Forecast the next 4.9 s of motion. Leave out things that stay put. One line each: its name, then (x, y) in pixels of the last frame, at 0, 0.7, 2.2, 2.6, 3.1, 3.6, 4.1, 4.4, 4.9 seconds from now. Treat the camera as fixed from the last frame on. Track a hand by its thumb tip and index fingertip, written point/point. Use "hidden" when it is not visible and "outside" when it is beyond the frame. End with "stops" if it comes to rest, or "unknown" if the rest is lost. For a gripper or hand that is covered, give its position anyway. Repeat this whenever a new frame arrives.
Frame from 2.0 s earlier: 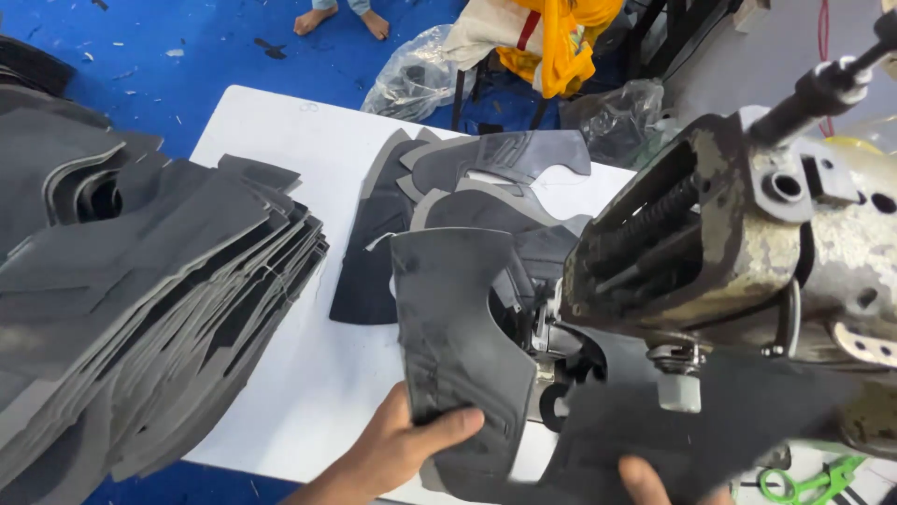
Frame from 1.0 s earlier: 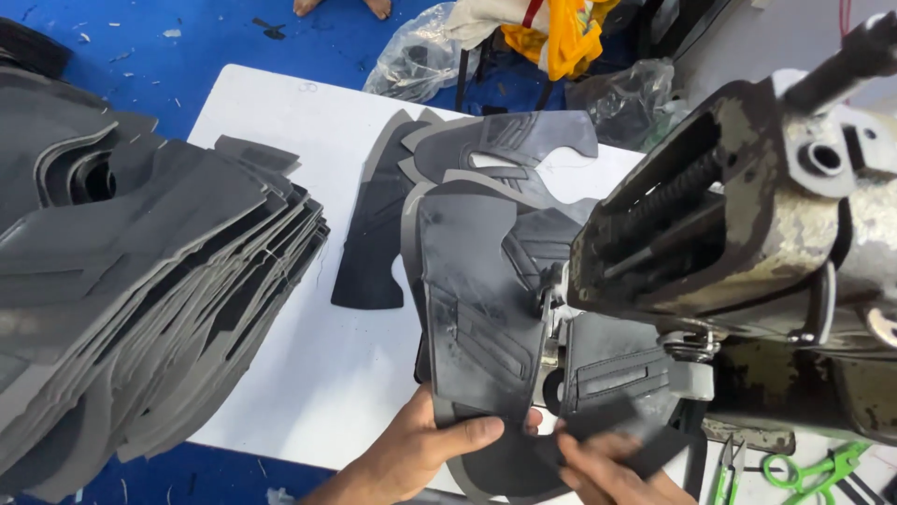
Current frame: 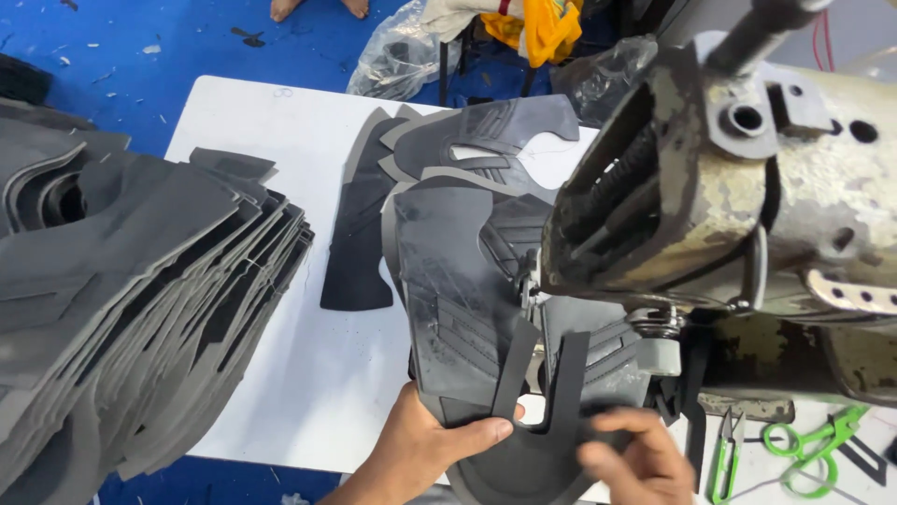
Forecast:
black shoe upper with stitched eyelet trim: (505, 231) (505, 231) (505, 231) (505, 231) (505, 231) (511, 207) (496, 228) (464, 97) (434, 110)
black shoe upper with grey edge: (505, 372) (502, 366) (498, 336) (498, 334) (501, 327) (519, 325) (512, 329) (511, 329) (494, 322)
black U-shaped eyelet trim: (540, 393) (531, 379) (527, 334) (526, 326) (525, 328) (550, 335) (544, 340) (542, 335) (523, 325)
left hand: (502, 429)/(506, 397) (496, 409)/(495, 378) (519, 390)/(519, 351) (515, 388)/(512, 344) (516, 376)/(514, 340) (517, 368)/(518, 344) (512, 371)/(513, 339) stops
right hand: (587, 448)/(605, 425) (558, 431)/(581, 413) (528, 341)/(529, 313) (525, 341)/(525, 315) (526, 325)/(525, 300) (623, 397)/(612, 381) (519, 228)/(518, 226) (566, 128)/(586, 96) (575, 349)/(528, 315)

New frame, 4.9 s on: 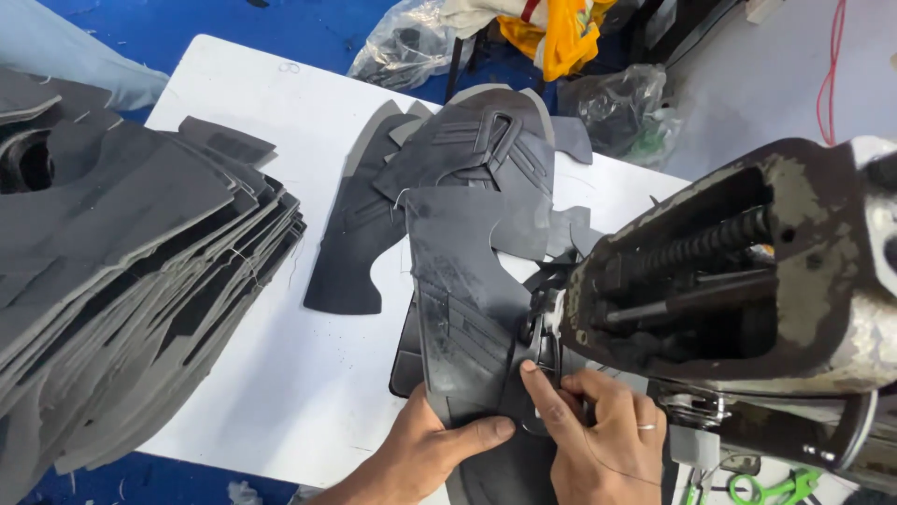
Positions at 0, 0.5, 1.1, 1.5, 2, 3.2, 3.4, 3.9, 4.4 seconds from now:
black shoe upper with grey edge: (491, 368) (500, 348) (517, 330) (517, 327) (531, 319) (533, 348) (523, 347) (535, 356) (540, 375)
black U-shaped eyelet trim: (521, 376) (525, 348) (533, 327) (533, 320) (555, 304) (547, 340) (540, 345) (547, 355) (553, 355)
left hand: (507, 424)/(510, 383) (517, 404)/(520, 367) (533, 369)/(529, 345) (521, 368)/(488, 297) (532, 330)/(509, 264) (428, 371)/(478, 341) (518, 402)/(515, 364) (519, 366)/(513, 337) (531, 327)/(539, 292)
right hand: (573, 409)/(529, 369) (570, 399)/(528, 356) (554, 395)/(563, 368) (552, 388)/(563, 363) (557, 364)/(569, 347) (572, 394)/(560, 356) (550, 395)/(551, 356) (553, 385)/(558, 352) (544, 376)/(559, 355)

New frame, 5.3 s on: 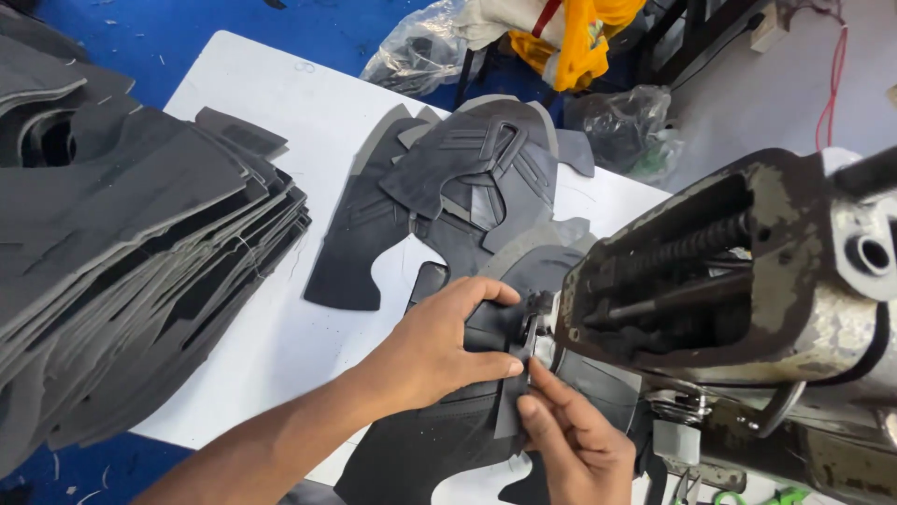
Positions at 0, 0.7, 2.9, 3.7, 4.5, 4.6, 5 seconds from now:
black shoe upper with grey edge: (512, 379) (516, 352) (510, 384) (500, 404) (480, 332) (481, 323) (483, 309)
black U-shaped eyelet trim: (516, 386) (523, 359) (516, 352) (504, 372) (494, 319) (498, 311) (507, 301)
left hand: (512, 370)/(509, 304) (513, 337)/(522, 275) (530, 357)/(531, 311) (510, 392)/(503, 356) (485, 357)/(473, 356) (485, 352)/(478, 349) (492, 337)/(491, 337)
right hand: (528, 406)/(535, 369) (517, 387)/(536, 356) unknown

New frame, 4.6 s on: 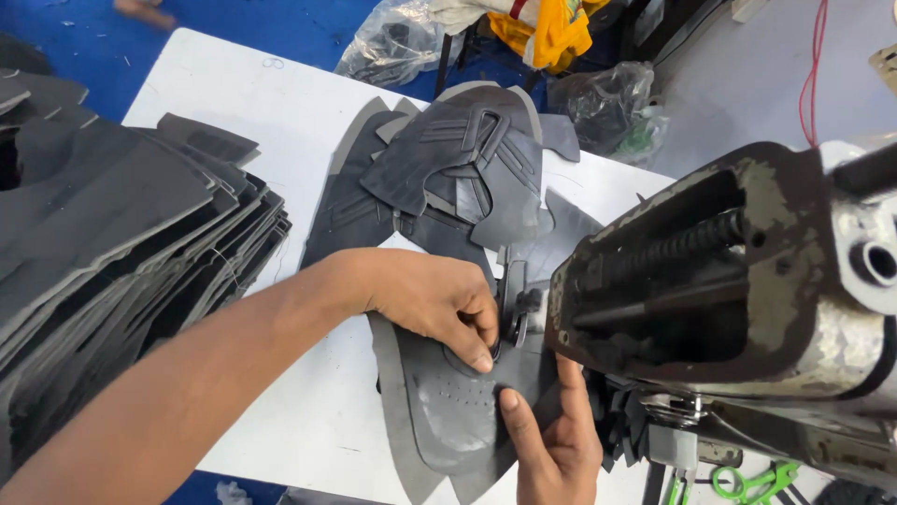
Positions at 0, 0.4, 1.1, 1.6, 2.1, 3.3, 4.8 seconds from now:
black shoe upper with grey edge: (476, 337) (478, 323) (468, 337) (462, 331) (460, 337) (495, 351) (497, 274)
black U-shaped eyelet trim: (493, 323) (503, 313) (478, 319) (476, 309) (494, 312) (490, 355) (502, 274)
left hand: (482, 370)/(475, 365) (489, 354)/(488, 352) (519, 373)/(497, 356) (507, 375)/(488, 366) (508, 367)/(488, 352) (511, 423)/(513, 375) (514, 334)/(531, 314)
right hand: (505, 399)/(559, 341) (519, 374)/(549, 333) (532, 439)/(554, 396) (550, 404)/(571, 365) (557, 378)/(572, 348) (553, 459)/(576, 414) (591, 415)/(575, 382)

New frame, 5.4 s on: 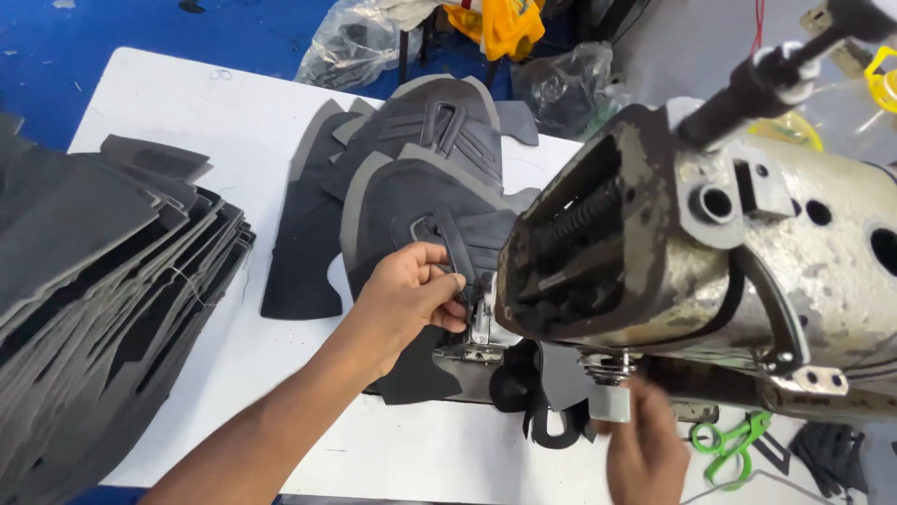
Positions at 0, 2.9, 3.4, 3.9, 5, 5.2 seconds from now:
black shoe upper with grey edge: (435, 238) (471, 251) stops
black U-shaped eyelet trim: (442, 241) (463, 275) stops
black shoe upper with grey edge: hidden (471, 420) (482, 385) (462, 388) (461, 402) (459, 399)
left hand: (460, 276)/(462, 265) (419, 451)/(433, 408) (427, 364)/(441, 345) (441, 450)/(468, 423) (451, 464)/(457, 433) (448, 459)/(448, 420)

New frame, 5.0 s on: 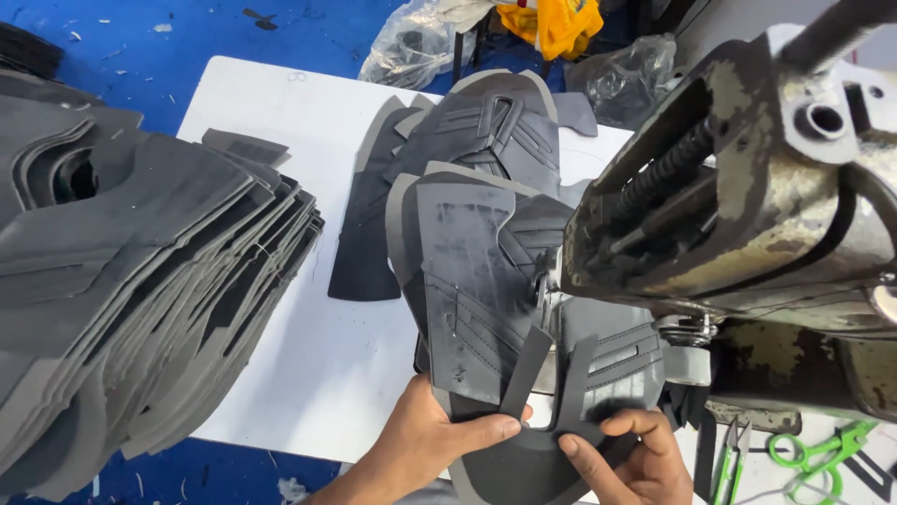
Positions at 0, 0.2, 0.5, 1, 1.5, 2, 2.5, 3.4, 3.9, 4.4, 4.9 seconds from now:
black shoe upper with grey edge: (516, 372) (514, 369) (517, 368) (512, 361) (515, 350) (527, 340) (525, 339) (524, 340) (524, 340) (521, 311) (527, 290)
black U-shaped eyelet trim: (547, 400) (542, 394) (543, 391) (546, 372) (542, 354) (548, 346) (558, 356) (553, 355) (546, 351) (546, 310) (543, 282)
left hand: (510, 424)/(515, 397) (506, 421)/(504, 387) (507, 416)/(505, 381) (519, 412)/(513, 377) (518, 404)/(520, 365) (525, 394)/(528, 351) (528, 389)/(528, 343) (524, 384)/(526, 345) (527, 383)/(524, 339) (538, 361)/(539, 333) (539, 320)/(546, 305)
right hand: (570, 443)/(604, 428) (568, 442)/(604, 429) (570, 439)/(605, 425) (543, 385)/(566, 372) (537, 364)/(542, 337) (542, 351)/(547, 320) (601, 314)/(595, 298) (645, 280)/(650, 253) (576, 355)/(543, 315) (582, 347)/(542, 301) (574, 341)/(572, 306)

